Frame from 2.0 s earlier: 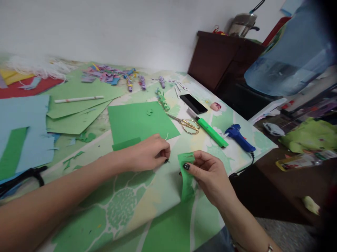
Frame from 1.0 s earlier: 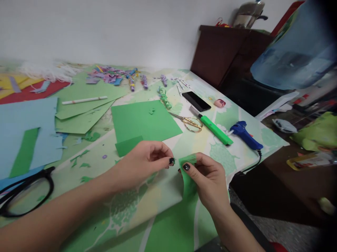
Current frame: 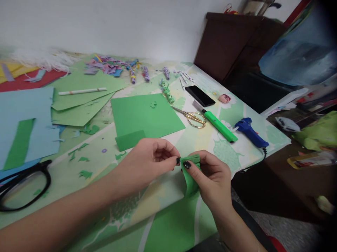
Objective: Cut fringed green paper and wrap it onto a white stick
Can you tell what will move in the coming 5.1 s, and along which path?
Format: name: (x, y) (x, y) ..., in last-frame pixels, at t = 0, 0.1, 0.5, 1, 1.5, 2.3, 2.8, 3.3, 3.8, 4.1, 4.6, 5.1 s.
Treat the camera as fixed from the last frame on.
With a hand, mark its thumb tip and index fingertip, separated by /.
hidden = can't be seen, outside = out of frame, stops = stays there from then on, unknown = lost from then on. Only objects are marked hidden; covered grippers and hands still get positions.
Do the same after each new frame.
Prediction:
fringed green paper strip: (191, 176) (190, 176) (190, 176) (191, 177) (191, 177) (191, 174) (196, 177) (188, 146) (143, 140) (134, 133) (143, 136) (146, 136)
thin white string-like stick: hidden hidden hidden (163, 162) (161, 161) (163, 162) (171, 155) (182, 146) (138, 133) (127, 126) (134, 129) (138, 130)
left hand: (179, 162)/(179, 163) (179, 161)/(179, 163) (180, 162)/(179, 164) (178, 162)/(180, 164) (175, 161)/(181, 164) (175, 162)/(181, 166) (168, 170)/(189, 147) (143, 124)/(150, 137) (143, 141)/(146, 139) (135, 132)/(136, 129) (138, 136)/(141, 136) (140, 135)/(144, 141)
right hand: (185, 162)/(187, 162) (185, 162)/(187, 162) (184, 162)/(187, 163) (184, 163)/(187, 164) (184, 163)/(187, 164) (184, 166)/(186, 167) (187, 167)/(186, 172) (198, 152)/(194, 156) (148, 152)/(145, 146) (143, 141)/(135, 137) (146, 129)/(143, 133) (153, 132)/(148, 136)

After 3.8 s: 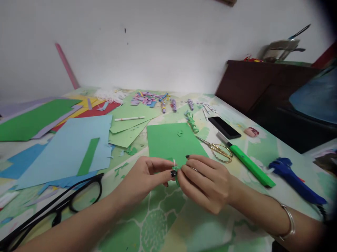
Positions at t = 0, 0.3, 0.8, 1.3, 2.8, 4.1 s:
fringed green paper strip: (177, 172) (172, 164) (177, 167) (179, 167) (179, 169) (176, 172)
thin white string-like stick: (174, 165) (166, 157) (170, 160) stops
left hand: (179, 174)/(180, 171) (173, 164)/(172, 160) (173, 167)/(175, 166) (175, 166)/(176, 172) (172, 164)/(176, 170) (168, 165)/(172, 167)
right hand: (181, 184)/(178, 177) (179, 173)/(173, 169) (180, 162)/(176, 164) (185, 164)/(181, 168) (179, 167)/(178, 171) (178, 168)/(177, 173)

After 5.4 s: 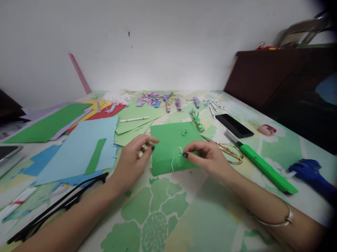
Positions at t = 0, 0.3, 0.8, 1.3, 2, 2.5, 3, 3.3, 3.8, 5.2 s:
fringed green paper strip: (184, 161) (182, 166) (182, 170) (188, 179) (190, 173) (175, 174) (179, 174) (183, 170) (183, 174) (189, 175)
thin white string-like stick: (174, 158) (171, 161) (169, 162) (171, 177) (182, 194) stops
left hand: (152, 146)/(157, 147) (160, 152)/(165, 150) (162, 155)/(166, 153) (160, 152)/(158, 168) (174, 165)/(170, 174) (172, 170)/(175, 173) (171, 165)/(172, 170) (172, 164)/(171, 171) (172, 168)/(171, 174) (172, 171)/(171, 180)
right hand: (186, 155)/(184, 156) (182, 161)/(182, 162) (180, 166)/(179, 169) (180, 165)/(178, 170) (179, 167)/(180, 174) (178, 175)/(181, 182) (181, 172)/(179, 178) (179, 168)/(176, 170) (181, 171)/(182, 178) (185, 176)/(184, 182)

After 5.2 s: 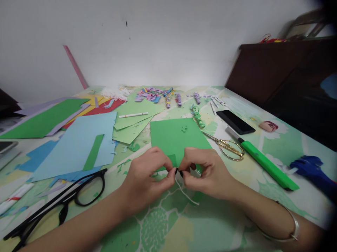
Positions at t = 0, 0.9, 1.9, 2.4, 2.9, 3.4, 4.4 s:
fringed green paper strip: (190, 172) (185, 168) (187, 166) (195, 167) (177, 170) (188, 166) (200, 180)
left hand: (172, 167)/(172, 177) (172, 162)/(171, 170) (171, 164)/(170, 171) (173, 160)/(172, 166) (170, 167)/(169, 173) (171, 166)/(170, 171) (195, 198)/(194, 204)
right hand: (185, 172)/(185, 179) (179, 164)/(179, 172) (189, 161)/(190, 173) (184, 162)/(177, 164) (181, 168)/(185, 179) (190, 161)/(193, 172) (226, 147)/(224, 142)

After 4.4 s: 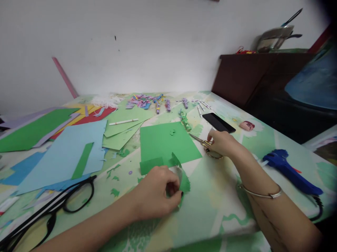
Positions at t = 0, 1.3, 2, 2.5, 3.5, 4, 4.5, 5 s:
fringed green paper strip: (182, 178) (152, 145) (147, 141) (147, 140) (147, 140) (147, 141) (149, 143) (152, 146)
gold-handled scissors: (207, 146) (174, 162) (173, 162) (173, 160) (172, 161) (172, 160) (177, 157) (191, 137)
left hand: (178, 194)/(177, 199) (148, 147)/(147, 141) (144, 148)/(141, 139) (143, 148)/(140, 139) (145, 149)/(142, 141) (146, 149)/(143, 141) (147, 151)/(144, 141) (149, 153)/(146, 143)
right hand: (209, 147)/(208, 143) (166, 172)/(177, 168) (170, 165)/(178, 163) (171, 164)/(178, 162) (168, 166)/(177, 161) (167, 168)/(177, 162) (168, 163)/(179, 160) (186, 140)/(193, 143)

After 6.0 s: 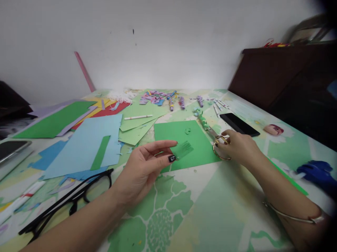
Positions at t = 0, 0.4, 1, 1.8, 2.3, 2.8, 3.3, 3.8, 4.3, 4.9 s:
fringed green paper strip: (182, 150) (181, 150) (178, 153) (189, 158) (186, 154) (184, 155) stops
thin white string-like stick: (171, 168) (171, 172) (168, 173) (175, 178) hidden hidden hidden hidden hidden (177, 184)
gold-handled scissors: (216, 138) (216, 140) (216, 140) (223, 143) stops
left hand: (175, 157)/(175, 143) (177, 160)/(175, 143) (176, 160)/(176, 143) (181, 158)/(180, 153) (175, 167)/(191, 158) (178, 171)/(194, 164) (179, 166)/(190, 166) (180, 167)/(188, 167) stops
right hand: (218, 142)/(221, 137) (216, 143)/(219, 138) (215, 144)/(218, 140) (185, 169)/(182, 165) (190, 168)/(191, 170) (190, 173)/(191, 173) (188, 174)/(188, 173) (187, 174)/(187, 173) (187, 174)/(186, 173) (189, 173)/(190, 174)

